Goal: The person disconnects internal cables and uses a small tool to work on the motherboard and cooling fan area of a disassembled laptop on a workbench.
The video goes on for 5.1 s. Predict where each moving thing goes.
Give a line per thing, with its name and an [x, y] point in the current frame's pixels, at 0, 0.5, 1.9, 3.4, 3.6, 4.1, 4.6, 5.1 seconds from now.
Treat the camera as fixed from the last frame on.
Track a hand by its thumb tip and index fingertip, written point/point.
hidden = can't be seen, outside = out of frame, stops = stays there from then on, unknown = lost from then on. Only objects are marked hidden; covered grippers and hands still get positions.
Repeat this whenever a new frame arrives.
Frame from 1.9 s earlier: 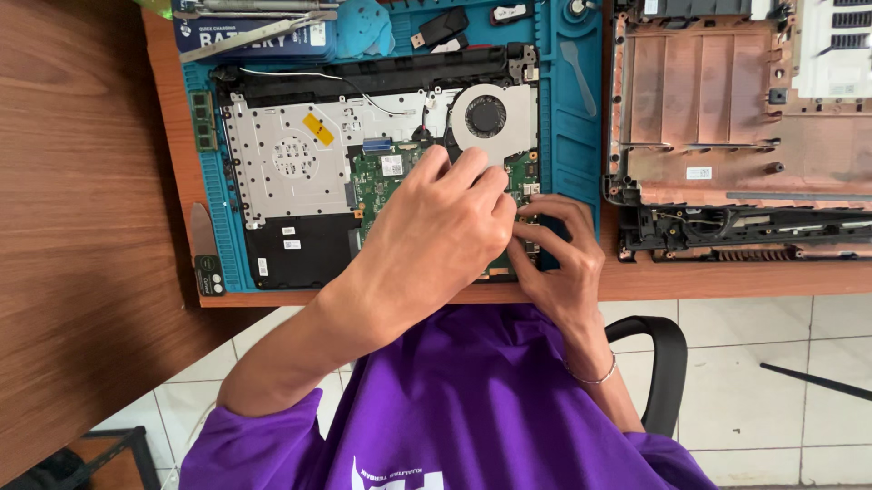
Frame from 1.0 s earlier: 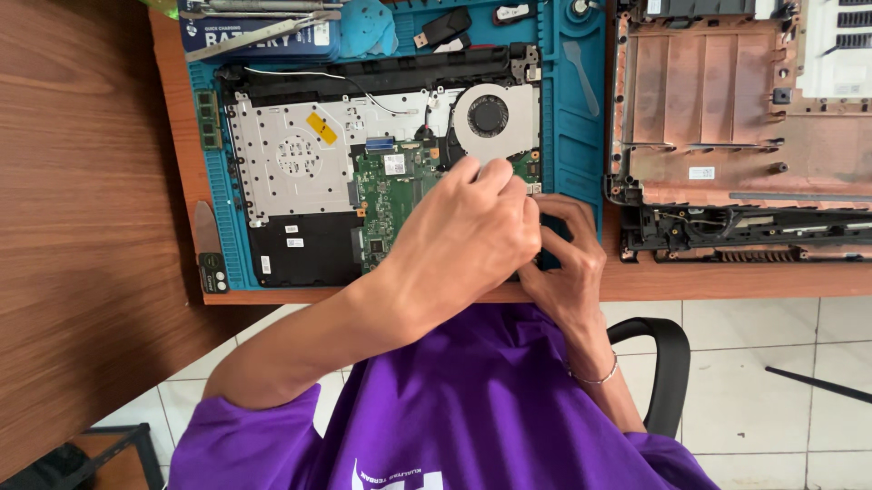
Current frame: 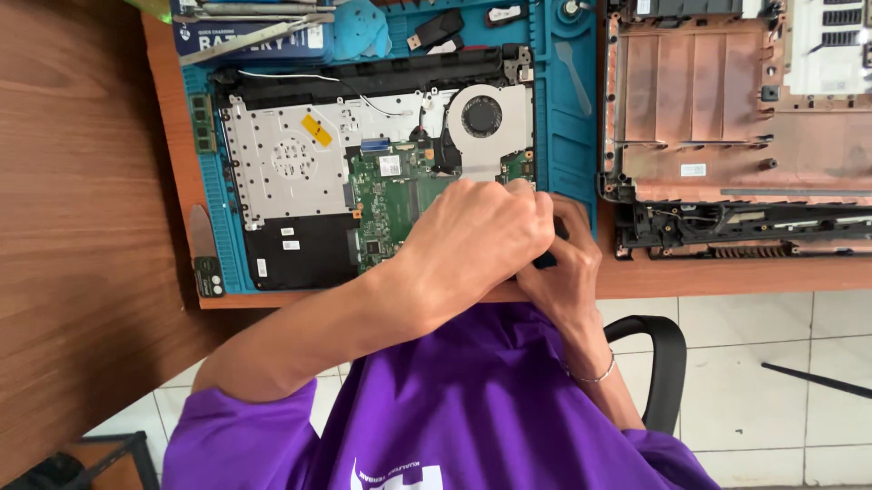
lime-green screwdriver: hidden hidden hidden hidden hidden hidden [188, 237] [236, 153]
left hand: [513, 224]/[513, 211] [499, 220]/[502, 208] [507, 224]/[510, 212] [514, 251]/[508, 255] [503, 245]/[504, 250] [435, 232]/[442, 219] [201, 229]/[196, 233] [251, 158]/[237, 151]
right hand: [513, 241]/[522, 219] [513, 241]/[516, 220] [511, 244]/[518, 220] [514, 250]/[524, 222] [522, 251]/[521, 223] [514, 239]/[507, 215] [512, 237]/[518, 186] [503, 243]/[517, 204]

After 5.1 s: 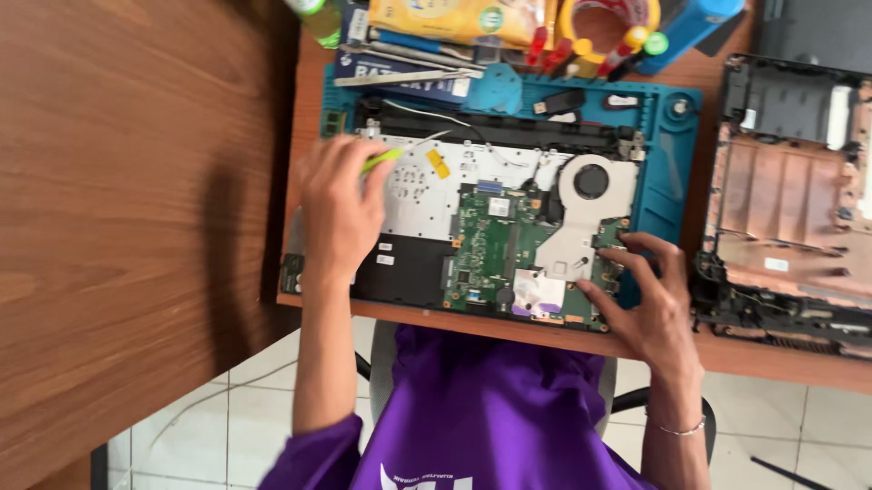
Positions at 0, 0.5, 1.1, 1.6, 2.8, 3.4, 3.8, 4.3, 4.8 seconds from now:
lime-green screwdriver: [392, 155] [531, 103] [518, 101] stops
green motherboard with cooling fan: [534, 252] [534, 252] [534, 252] [534, 252] [564, 234] stops
left hand: [390, 162]/[381, 152] [522, 108]/[521, 96] [490, 192]/[487, 181] [543, 222]/[538, 210] [544, 216]/[547, 192] stops
right hand: [582, 285]/[606, 253] [584, 276]/[610, 245] [596, 230]/[604, 220] [598, 226]/[609, 211] [612, 243]/[650, 195] [592, 229]/[603, 222] [596, 227]/[604, 223] [595, 227]/[605, 223] [602, 232]/[631, 206]

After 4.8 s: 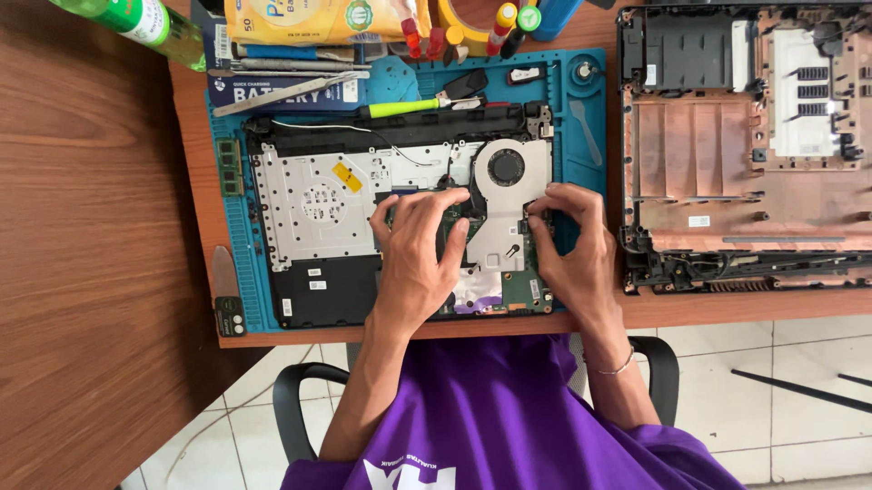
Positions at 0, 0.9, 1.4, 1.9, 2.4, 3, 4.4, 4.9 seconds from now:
green motherboard with cooling fan: [474, 245] [473, 246] [474, 244] [474, 243] [474, 244] [473, 244] [464, 259] [466, 255]
left hand: [466, 223]/[465, 195] [465, 225]/[466, 198] [465, 227]/[466, 200] [466, 226]/[466, 203] [465, 227]/[466, 203] [460, 226]/[466, 204] [356, 276]/[363, 256] [383, 273]/[369, 256]
right hand: [533, 219]/[554, 190] [533, 219]/[544, 192] [536, 218]/[545, 192] [534, 216]/[555, 185] [530, 220]/[551, 177] [532, 217]/[548, 186] [554, 235]/[573, 198] [555, 236]/[572, 201]

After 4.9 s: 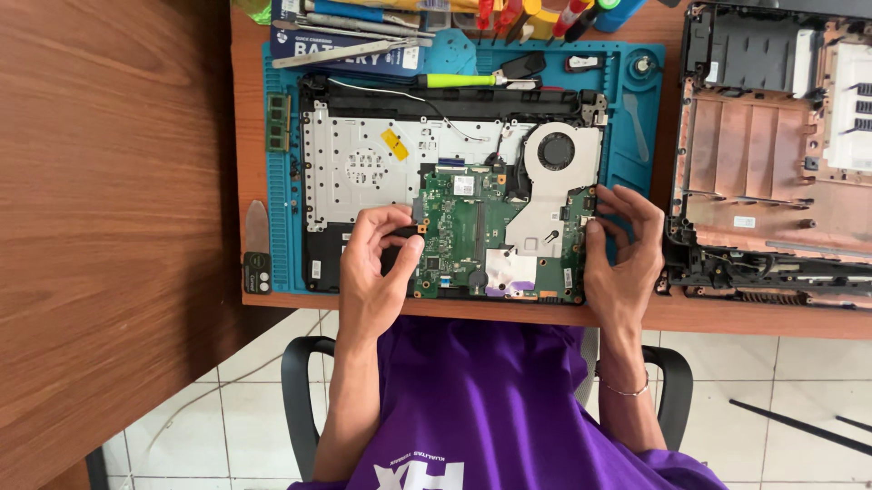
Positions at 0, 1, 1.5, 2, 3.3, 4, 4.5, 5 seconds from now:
left hand: [419, 240]/[406, 220] [436, 222]/[419, 194] [445, 191]/[437, 164] [476, 181]/[482, 161] [479, 161]/[487, 147] stops
right hand: [592, 225]/[616, 190] [528, 185]/[530, 156] [507, 173]/[507, 161] [507, 156]/[512, 151] [511, 163]/[514, 152] [512, 165]/[509, 154] [509, 162]/[509, 156] [509, 164]/[511, 163]

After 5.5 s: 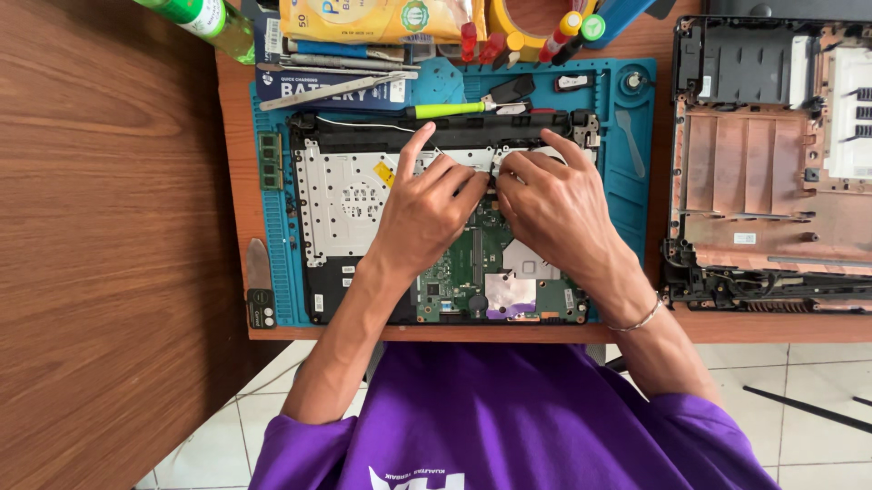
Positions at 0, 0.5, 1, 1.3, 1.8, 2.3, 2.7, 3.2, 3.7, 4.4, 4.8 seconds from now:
right hand: [503, 195]/[508, 190] [498, 193]/[508, 192] [499, 195]/[504, 187] [498, 195]/[504, 192] [497, 194]/[504, 190] [497, 192]/[502, 189] [498, 194]/[503, 189] [498, 191]/[505, 189] [498, 195]/[502, 190] [514, 185]/[504, 169] [523, 193]/[498, 164]

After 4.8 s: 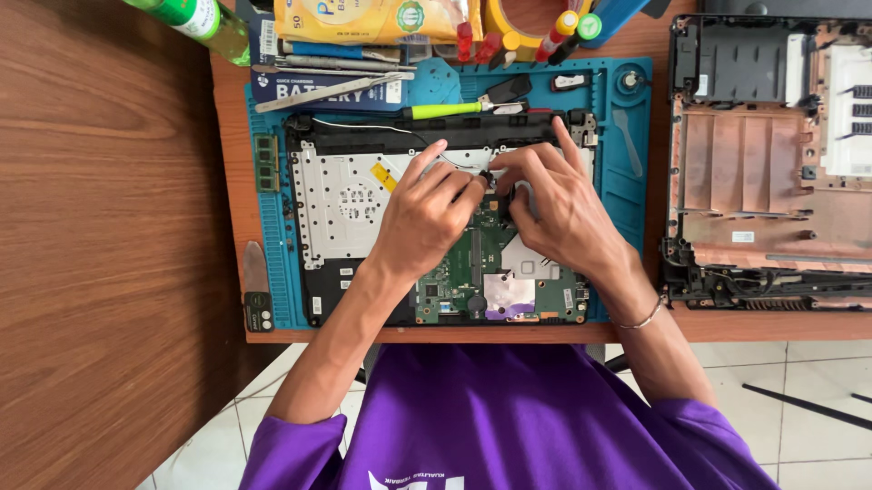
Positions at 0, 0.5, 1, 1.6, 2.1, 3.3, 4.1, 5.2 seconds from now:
right hand: [523, 194]/[498, 164] [532, 198]/[517, 162] [533, 197]/[520, 162] [535, 209]/[522, 157] [536, 213]/[521, 159] [526, 219]/[507, 145] [510, 200]/[519, 131] [508, 202]/[520, 124]

